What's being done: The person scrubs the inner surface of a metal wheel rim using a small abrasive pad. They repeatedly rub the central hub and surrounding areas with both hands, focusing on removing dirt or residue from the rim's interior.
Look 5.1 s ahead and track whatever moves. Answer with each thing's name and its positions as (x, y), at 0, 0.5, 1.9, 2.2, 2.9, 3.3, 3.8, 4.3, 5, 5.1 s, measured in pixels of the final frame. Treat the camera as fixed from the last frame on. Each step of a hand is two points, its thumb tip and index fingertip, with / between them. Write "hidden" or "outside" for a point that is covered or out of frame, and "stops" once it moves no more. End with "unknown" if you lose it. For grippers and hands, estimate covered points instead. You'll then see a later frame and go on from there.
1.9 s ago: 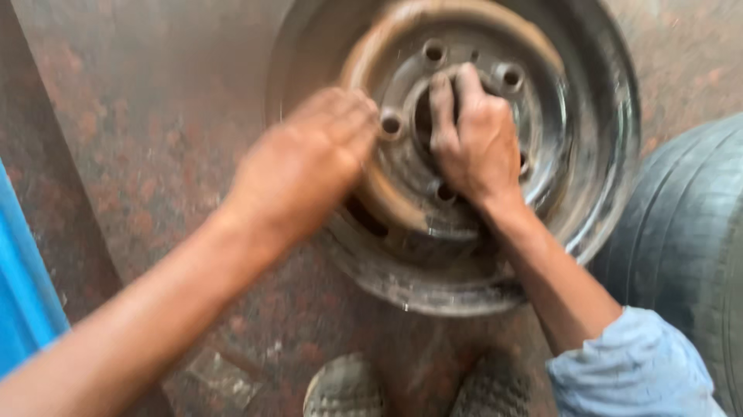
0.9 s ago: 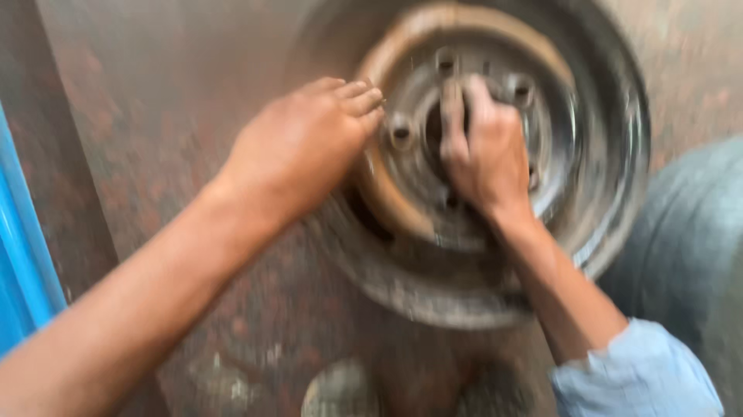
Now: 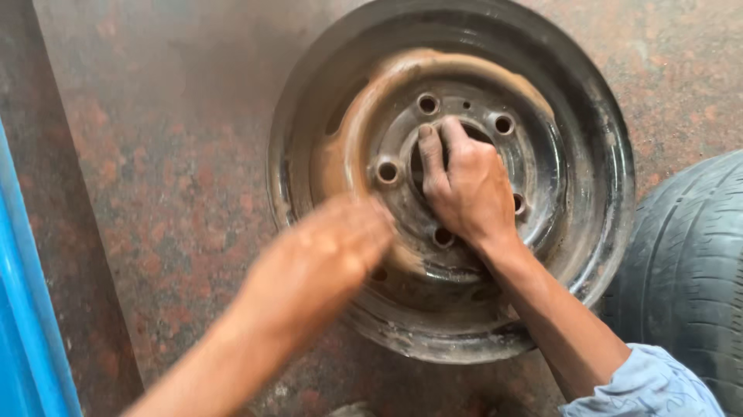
rusty steel wheel rim: (452, 177) (450, 180) (455, 181) (454, 177) (455, 174) (447, 183) (445, 182) (447, 181) (438, 174) (437, 166)
small brown abrasive pad: hidden hidden hidden hidden hidden hidden hidden (433, 327) (384, 209) (379, 213)
left hand: (361, 233)/(384, 203) (368, 260)/(394, 226) (350, 235)/(372, 203) (358, 235)/(382, 214) (350, 234)/(372, 209) (374, 251)/(398, 227) (370, 235)/(391, 217) (382, 326)/(415, 298) (314, 135)/(308, 98) (306, 134)/(300, 97)
right hand: (423, 127)/(431, 132) (422, 130)/(429, 139) (429, 137)/(434, 151) (429, 134)/(433, 143) (429, 134)/(434, 150) (421, 132)/(428, 146) (416, 133)/(427, 145) (424, 135)/(425, 143) (372, 228)/(360, 194) (376, 241)/(365, 202)

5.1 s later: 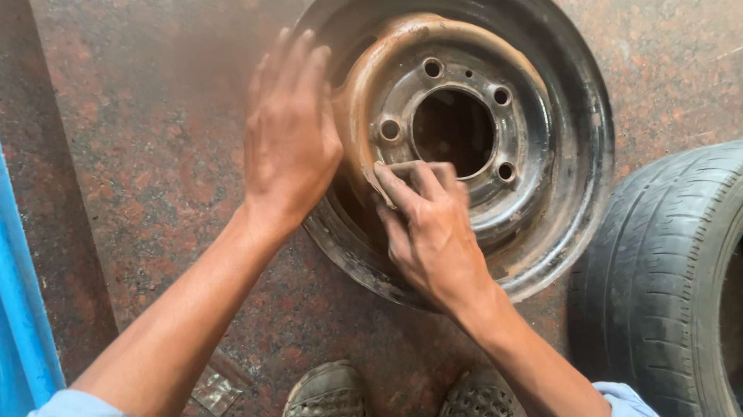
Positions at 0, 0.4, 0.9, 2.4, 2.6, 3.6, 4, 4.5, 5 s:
rusty steel wheel rim: (448, 138) (454, 146) (451, 138) (443, 150) (439, 142) (422, 149) (426, 153) (432, 143) (431, 150)
small brown abrasive pad: (389, 178) (390, 174) (391, 191) (371, 159) (376, 203) (332, 161) (324, 122) hidden hidden
left hand: (321, 93)/(317, 53) (315, 89)/(320, 63) (311, 88)/(319, 66) (310, 90)/(316, 73) (308, 83)/(312, 65) (293, 92)/(287, 40) (292, 97)/(289, 44) (283, 93)/(272, 49) (282, 98)/(275, 58)
right hand: (383, 207)/(377, 165) (381, 202)/(371, 153) (386, 211)/(372, 166) (374, 191)/(357, 150) (384, 220)/(361, 173) (354, 199)/(333, 174) (349, 169)/(334, 163) (353, 182)/(328, 170) (354, 132)/(333, 128)

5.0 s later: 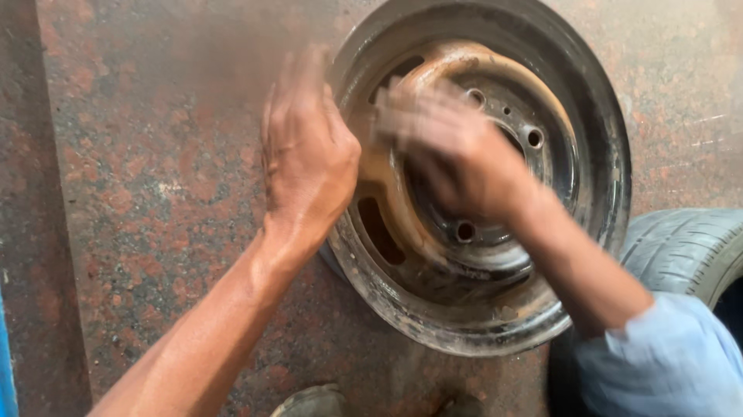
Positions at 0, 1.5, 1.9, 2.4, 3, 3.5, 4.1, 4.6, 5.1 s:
rusty steel wheel rim: (476, 173) (473, 174) (477, 168) (464, 175) (467, 160) (471, 160) (477, 179) (473, 168) (471, 170)
small brown abrasive pad: hidden hidden (379, 127) (383, 99) hidden hidden (386, 147) (397, 122) (423, 55)
left hand: (325, 94)/(322, 48) (321, 94)/(310, 48) (320, 97)/(314, 57) (317, 99)/(309, 60) (315, 96)/(310, 59) (324, 95)/(315, 55) (322, 87)/(311, 43) (324, 86)/(316, 50) (325, 93)/(317, 59)
right hand: (401, 143)/(378, 135) (395, 156)/(373, 156) (395, 144)/(379, 133) (403, 108)/(381, 96) (395, 146)/(366, 133) (401, 135)/(376, 123) (415, 162)/(393, 149) (425, 157)/(405, 120) (441, 72)/(422, 40)

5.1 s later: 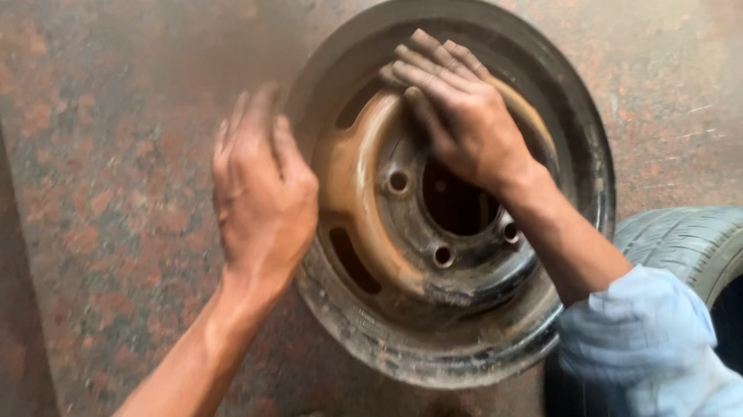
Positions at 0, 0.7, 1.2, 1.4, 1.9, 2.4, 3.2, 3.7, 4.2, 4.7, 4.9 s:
rusty steel wheel rim: (448, 192) (460, 191) (454, 193) (454, 207) (447, 190) (449, 188) (446, 173) (444, 195) (444, 179) (439, 178) (445, 173)
small brown abrasive pad: (390, 78) (394, 168) (397, 238) (401, 242) (382, 264) hidden hidden hidden hidden hidden hidden
left hand: (290, 125)/(281, 89) (289, 126)/(282, 77) (372, 256)/(358, 217) (360, 253)/(354, 216) (297, 134)/(246, 93) (267, 127)/(243, 104) (262, 131)/(258, 115) (273, 132)/(262, 110) (274, 129)/(270, 109) (266, 125)/(272, 113) (263, 116)/(259, 103)
right hand: (411, 93)/(387, 64) (374, 179)/(343, 164) (411, 269)/(400, 237) (398, 246)/(410, 220) (352, 254)/(401, 254) (340, 244)/(383, 239) (336, 233)/(380, 230) (327, 194)/(378, 197) (334, 217)/(385, 216) (342, 256)/(393, 259) (321, 193)/(367, 189)

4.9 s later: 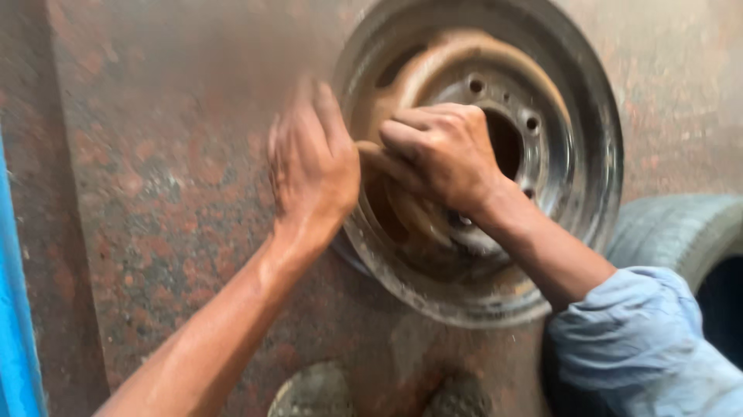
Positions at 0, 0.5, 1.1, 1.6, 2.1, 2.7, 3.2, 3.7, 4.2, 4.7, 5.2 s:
left hand: (323, 82)/(310, 74) (326, 84)/(322, 72) (323, 92)/(315, 83) (324, 92)/(318, 83) (324, 95)/(314, 86) (318, 75)/(319, 87) (326, 84)/(325, 101) (331, 80)/(322, 87) (325, 95)/(333, 123) (318, 81)/(325, 101) (323, 79)/(330, 97)
right hand: (364, 160)/(405, 161) (384, 220)/(434, 223) (359, 140)/(405, 154) (378, 185)/(425, 196) (382, 233)/(432, 239) (388, 190)/(432, 196) (377, 147)/(413, 159) (369, 155)/(400, 159) (404, 198)/(440, 211) (387, 187)/(416, 196) (370, 170)/(407, 187)

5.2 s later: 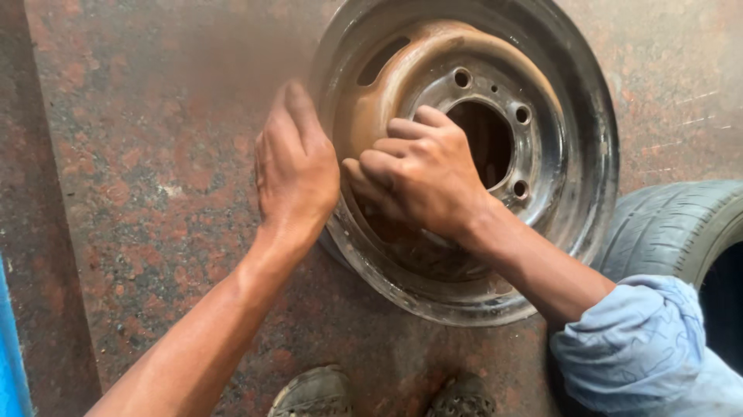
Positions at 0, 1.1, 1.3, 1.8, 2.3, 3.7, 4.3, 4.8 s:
rusty steel wheel rim: (467, 152) (477, 155) (469, 141) (465, 143) (462, 136) (470, 160) stops
small brown abrasive pad: hidden (466, 157) (416, 203) (387, 160) (395, 193) (447, 225) (444, 248) (442, 239)
left hand: (297, 76)/(310, 94) (309, 81)/(300, 66) (322, 86)/(292, 41) (330, 89)/(301, 52) (322, 113)/(334, 54) (418, 257)/(430, 231) (420, 282)/(436, 252) (410, 261)/(407, 244)
right hand: (355, 168)/(394, 183) (461, 147)/(454, 154) (421, 204)/(416, 185) (377, 170)/(402, 174) (384, 188)/(411, 182) (454, 247)/(435, 201) (470, 276)/(433, 256) (441, 244)/(421, 235)

